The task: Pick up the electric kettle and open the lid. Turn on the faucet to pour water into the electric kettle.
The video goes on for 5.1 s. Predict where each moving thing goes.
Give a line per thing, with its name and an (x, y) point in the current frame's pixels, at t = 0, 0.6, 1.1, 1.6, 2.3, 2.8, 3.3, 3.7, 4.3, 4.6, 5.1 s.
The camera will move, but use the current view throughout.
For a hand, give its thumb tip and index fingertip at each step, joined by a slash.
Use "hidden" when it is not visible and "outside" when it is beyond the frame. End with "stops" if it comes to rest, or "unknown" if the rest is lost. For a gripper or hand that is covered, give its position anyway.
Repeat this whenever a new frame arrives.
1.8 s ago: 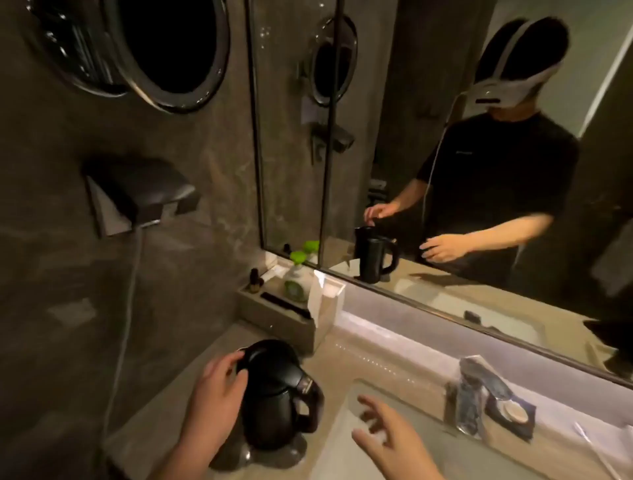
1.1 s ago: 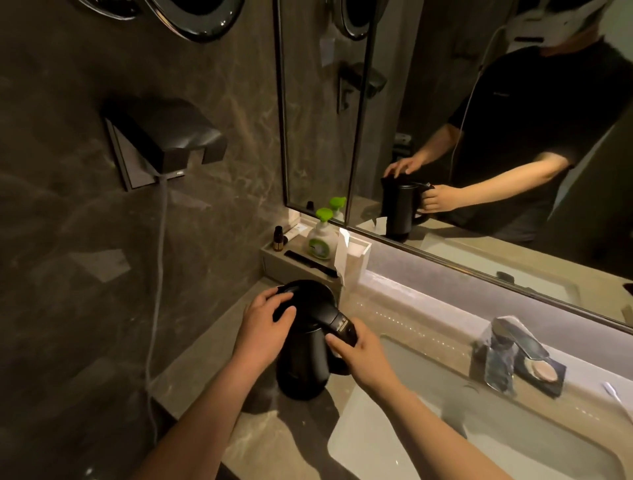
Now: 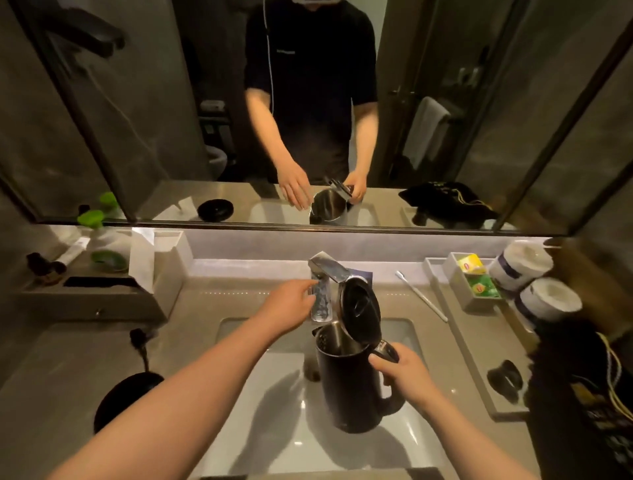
black electric kettle: (349, 371) (339, 352) (335, 348) stops
left hand: (312, 296)/(319, 283) (340, 278)/(337, 264) (332, 270)/(335, 265) (317, 276)/(331, 264) (316, 283)/(328, 260) (317, 286)/(328, 259) (317, 288)/(327, 260) (316, 290)/(327, 259) stops
right hand: (370, 359)/(373, 361) (361, 344)/(362, 344) (357, 339)/(356, 339) (355, 337)/(355, 335) (351, 339)/(351, 338) stops

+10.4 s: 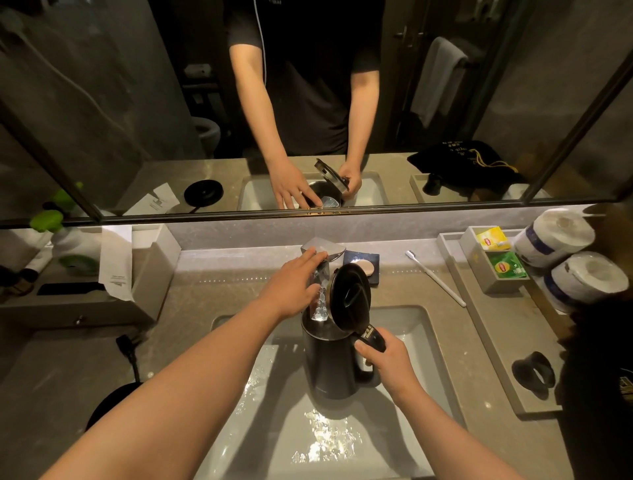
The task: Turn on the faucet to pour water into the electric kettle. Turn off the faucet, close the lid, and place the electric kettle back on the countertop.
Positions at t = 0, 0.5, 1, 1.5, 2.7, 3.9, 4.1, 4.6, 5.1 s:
black electric kettle: (333, 348) (333, 352) (333, 352) (332, 351) (370, 384) (324, 366) (258, 375) (73, 429) (53, 430)
left hand: (318, 285)/(323, 248) (309, 283)/(324, 249) (309, 284)/(324, 249) (304, 280)/(322, 248) (365, 301)/(374, 281) (276, 307)/(290, 294) (201, 337)/(213, 316) (7, 428)/(2, 397) outside
right hand: (354, 342)/(357, 340) (355, 347)/(356, 342) (354, 348)/(357, 344) (355, 349)/(357, 345) (395, 383)/(397, 377) (383, 363)/(378, 344) (307, 370)/(313, 350) (137, 397)/(134, 379) (114, 397)/(106, 386)

